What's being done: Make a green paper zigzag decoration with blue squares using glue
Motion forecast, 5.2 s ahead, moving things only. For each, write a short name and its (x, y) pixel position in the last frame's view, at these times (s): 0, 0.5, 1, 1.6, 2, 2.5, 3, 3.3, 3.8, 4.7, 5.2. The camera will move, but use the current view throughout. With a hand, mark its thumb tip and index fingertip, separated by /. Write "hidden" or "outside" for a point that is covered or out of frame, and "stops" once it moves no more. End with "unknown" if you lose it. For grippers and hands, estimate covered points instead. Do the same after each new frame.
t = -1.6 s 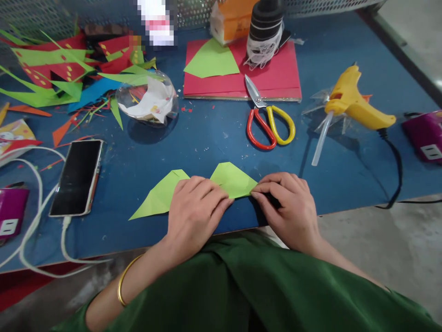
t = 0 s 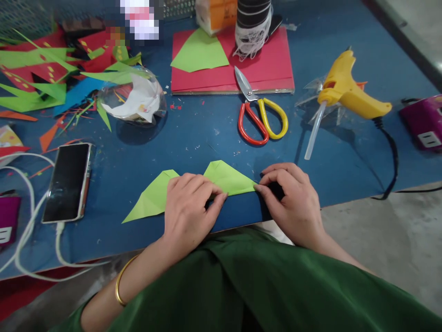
green folded paper with two peaks: (209, 183) (207, 185) (201, 193) (198, 195) stops
left hand: (223, 190)/(219, 200) (226, 192)/(219, 199) (209, 195)/(204, 204) (199, 197)/(193, 205) (192, 198)/(188, 206) (188, 199)/(184, 207) (172, 206)/(170, 209) (166, 204)/(166, 210) (161, 203)/(157, 213) (141, 206)/(137, 215) (137, 204)/(130, 213)
right hand: (260, 182)/(263, 188) (242, 212)/(228, 201) (228, 221)/(218, 198) (223, 223)/(211, 200) (217, 226)/(211, 200) (201, 241)/(193, 209) (192, 244)/(186, 210) (188, 243)/(182, 208) (179, 245)/(178, 207) (171, 245)/(164, 207) (171, 244)/(163, 209)

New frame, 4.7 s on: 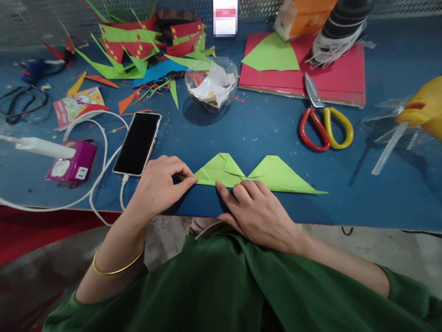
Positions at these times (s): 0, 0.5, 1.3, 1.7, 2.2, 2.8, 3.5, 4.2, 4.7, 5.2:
green folded paper with two peaks: (246, 180) (246, 180) (246, 179) (246, 179) (247, 179) (246, 164) stops
left hand: (196, 176)/(190, 183) (190, 174)/(183, 180) (206, 206)/(205, 183) (205, 202)/(205, 179) (214, 189)/(223, 181) (217, 173)/(223, 169) (237, 173)/(238, 171) (243, 170)/(242, 169) (244, 161)/(240, 166) (240, 159)/(235, 167)
right hand: (219, 217)/(217, 182) (218, 217)/(215, 184) (221, 211)/(216, 183) (220, 213)/(216, 184) (294, 184)/(286, 184) (276, 182)/(262, 169) (281, 171)/(271, 171) (271, 166)/(263, 171) (260, 160)/(262, 167) (263, 159)/(263, 165)

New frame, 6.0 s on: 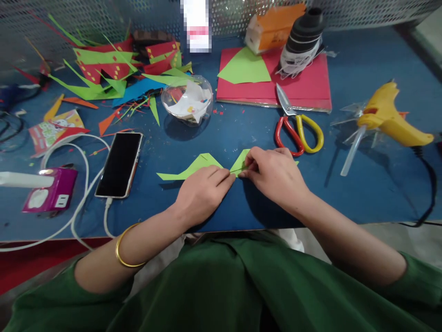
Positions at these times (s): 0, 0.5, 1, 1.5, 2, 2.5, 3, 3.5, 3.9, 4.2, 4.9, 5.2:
left hand: (229, 182)/(234, 178) (242, 194)/(233, 185) (250, 203)/(249, 174) (253, 204)/(251, 171) (251, 202)/(249, 175) (250, 201)/(251, 172) (211, 174)/(209, 176) (212, 173)/(207, 180) (211, 173)/(206, 179) (200, 173)/(194, 180) (195, 170)/(178, 182) (178, 169)/(172, 174)
right hand: (244, 170)/(248, 167) (262, 166)/(257, 166) (272, 166)/(270, 166) (281, 165)/(282, 163) (252, 198)/(244, 174) (250, 200)/(268, 164) (221, 215)/(226, 176) (218, 216)/(224, 176) (212, 217)/(221, 176) stops

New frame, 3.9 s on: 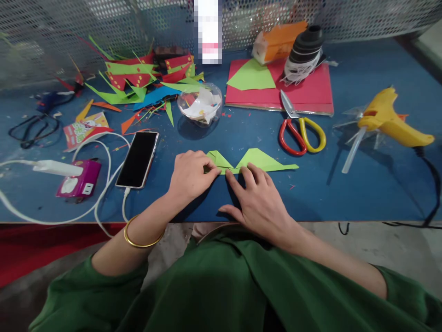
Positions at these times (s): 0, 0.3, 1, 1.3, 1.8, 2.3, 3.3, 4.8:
left hand: (218, 168)/(213, 174) (208, 168)/(202, 174) (204, 165)/(188, 176) (189, 163)/(183, 168) (239, 215)/(227, 177) (242, 212)/(223, 175) (211, 195)/(203, 173) (228, 174)/(226, 176)
right hand: (218, 208)/(228, 171) (219, 207)/(227, 171) (218, 207)/(225, 171) (219, 206)/(225, 171) (226, 200)/(226, 171) (228, 199)/(226, 171) (237, 194)/(236, 170) unknown

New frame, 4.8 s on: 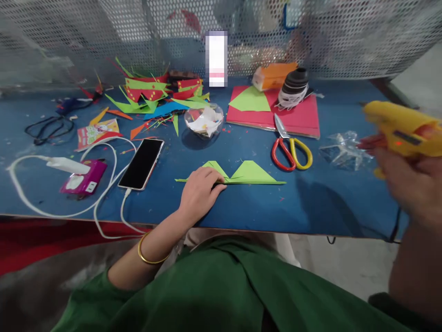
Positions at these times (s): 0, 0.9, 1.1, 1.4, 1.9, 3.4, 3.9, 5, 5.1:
yellow hot glue gun: hidden (264, 184) (264, 185) (263, 185) (263, 186) (262, 189) (303, 164) (356, 148) (356, 148)

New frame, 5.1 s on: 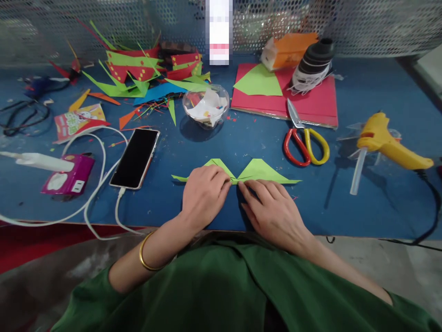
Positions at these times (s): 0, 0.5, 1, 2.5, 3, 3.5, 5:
left hand: (230, 180)/(228, 184) (234, 196)/(236, 186) (245, 211)/(235, 183) (249, 215)/(237, 185) (247, 215)/(235, 185) (243, 213)/(236, 185) (240, 210)/(237, 186)

